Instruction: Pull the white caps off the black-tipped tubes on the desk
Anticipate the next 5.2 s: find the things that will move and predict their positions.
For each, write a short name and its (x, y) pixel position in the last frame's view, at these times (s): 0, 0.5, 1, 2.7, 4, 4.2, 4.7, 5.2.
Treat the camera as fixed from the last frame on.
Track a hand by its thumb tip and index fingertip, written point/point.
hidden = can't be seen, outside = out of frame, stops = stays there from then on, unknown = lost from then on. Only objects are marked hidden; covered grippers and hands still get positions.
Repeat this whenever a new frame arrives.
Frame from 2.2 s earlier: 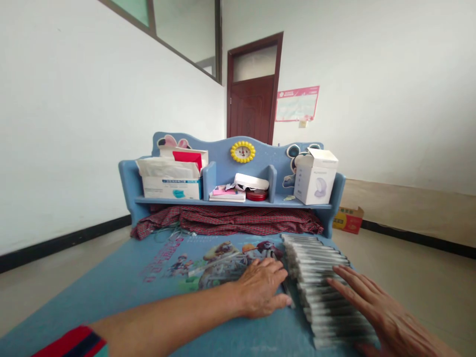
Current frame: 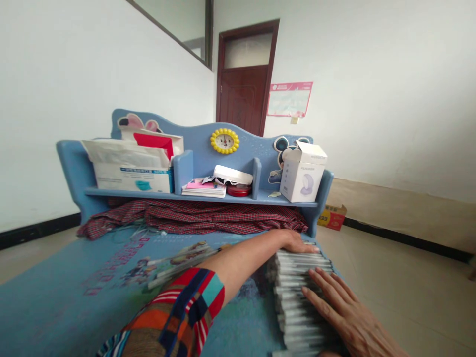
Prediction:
pile of black-tipped tubes: (303, 293) (300, 295) (274, 306) (131, 298) (122, 293) (125, 293) (139, 298) (133, 295)
right hand: outside/(305, 293) outside/(301, 294) outside/(270, 309) outside/(114, 301) outside/(112, 292) outside/(122, 296) (192, 242)/(208, 233) (180, 238)/(193, 234)

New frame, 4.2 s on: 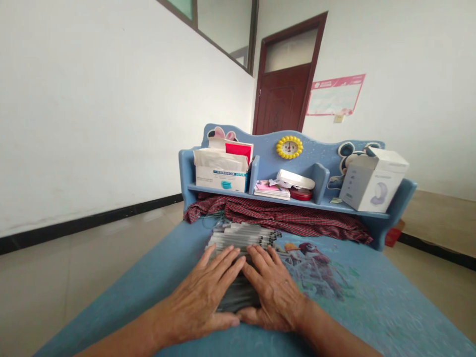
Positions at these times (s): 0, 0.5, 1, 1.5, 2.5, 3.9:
pile of black-tipped tubes: (239, 260) (241, 266) (237, 263) (233, 260) (229, 257) (229, 257)
translucent pen tube: hidden hidden hidden hidden (255, 314) (278, 284)
left hand: (232, 320)/(245, 263) (227, 324)/(245, 272) (222, 314)/(237, 266) (216, 308)/(230, 264) (247, 319)/(258, 284) (269, 289)/(264, 294)
right hand: (239, 321)/(238, 262) (267, 230)/(273, 224) (256, 225)/(260, 224) (262, 228)/(263, 222) (267, 320)/(271, 324) (288, 282)/(297, 295)

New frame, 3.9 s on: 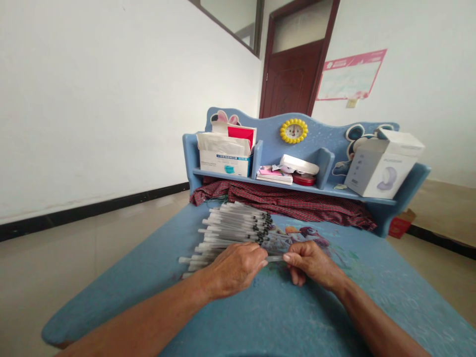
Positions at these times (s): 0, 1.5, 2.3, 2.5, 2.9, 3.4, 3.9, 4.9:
pile of black-tipped tubes: (229, 234) (229, 234) (228, 240) (224, 239) (213, 235) (210, 229) (208, 232) (206, 232)
left hand: (265, 262)/(260, 267) (261, 260)/(257, 262) (238, 287)/(241, 261) (233, 284)/(236, 259) (213, 278)/(218, 256) (206, 268)/(212, 253) (208, 271)/(210, 253) (275, 255)/(264, 257)
right hand: (283, 257)/(291, 269) (288, 221)/(283, 229) (254, 209)/(258, 208) (250, 210)/(253, 208) (240, 208)/(246, 206) (236, 205)/(244, 204) (251, 208)/(254, 207) (288, 251)/(297, 262)

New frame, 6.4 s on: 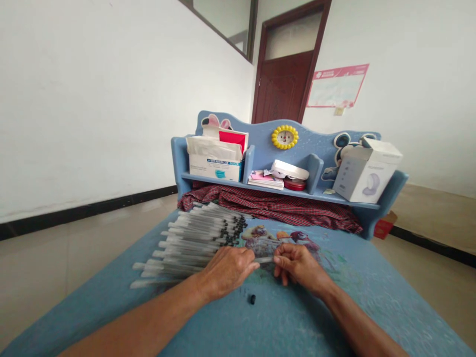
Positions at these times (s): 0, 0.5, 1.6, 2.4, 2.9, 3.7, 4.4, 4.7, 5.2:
translucent pen tube: (264, 260) (259, 246) (266, 249) (265, 253) (254, 239) (266, 254) (273, 262) (273, 252) (272, 259)
thin black ink refill: hidden hidden hidden (269, 239) (292, 234) hidden hidden hidden hidden
left hand: (254, 265)/(248, 266) (253, 253)/(247, 257) (253, 257)/(252, 261) (252, 260)/(252, 262) (242, 248)/(246, 250) (253, 261)/(259, 258) (262, 272)/(261, 277) (259, 260)/(253, 272) (257, 257)/(241, 272)
right hand: (270, 255)/(274, 262) (227, 342)/(233, 342) (283, 251)/(284, 242) (274, 242)/(282, 263) (304, 227)/(309, 240) (276, 251)/(278, 258) (289, 251)/(298, 262) (291, 253)/(296, 260) (294, 263)/(307, 275)

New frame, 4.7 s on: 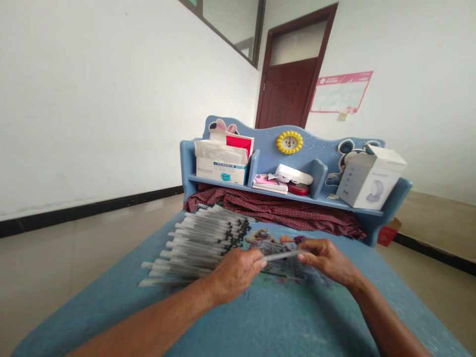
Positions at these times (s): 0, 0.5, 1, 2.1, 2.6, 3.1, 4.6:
translucent pen tube: (279, 256) (278, 262) (257, 261) (220, 225) hidden hidden hidden
left hand: (264, 263)/(259, 274) (264, 260)/(248, 274) (256, 265)/(249, 271) (208, 236)/(213, 237) (252, 258)/(256, 261) (259, 261)/(252, 264) (256, 263)/(250, 266)
right hand: (297, 257)/(301, 265) (300, 267)/(312, 279) (299, 250)/(300, 259) (297, 247)/(298, 250) (278, 254)/(283, 277) (283, 258)/(286, 270) (277, 256)/(282, 265)

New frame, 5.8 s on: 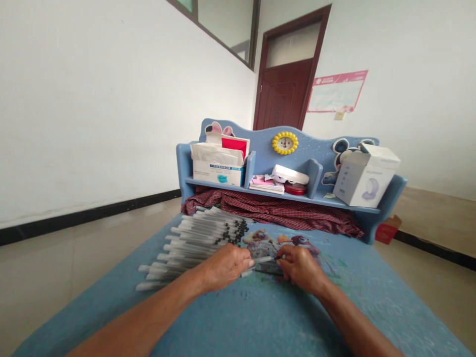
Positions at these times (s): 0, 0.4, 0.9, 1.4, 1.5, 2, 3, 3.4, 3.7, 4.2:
translucent pen tube: (261, 260) (262, 261) (242, 236) (263, 263) (262, 268) (264, 274) (224, 240) (211, 229) hidden hidden
thin black ink refill: hidden hidden (285, 239) (263, 254) stops
left hand: (252, 261)/(243, 274) (253, 264)/(245, 275) (236, 239)/(229, 250) (255, 271)/(253, 275) (257, 274)/(254, 278) (257, 275)/(247, 283) (242, 271)/(241, 271) (201, 239)/(201, 244) (189, 252)/(194, 254) (193, 259)/(196, 262)
right hand: (277, 263)/(277, 262) (272, 262)/(274, 271) (301, 240)/(303, 248) (272, 266)/(273, 268) (269, 273)/(274, 281) (274, 277)/(284, 289) (292, 255)/(297, 261) stops

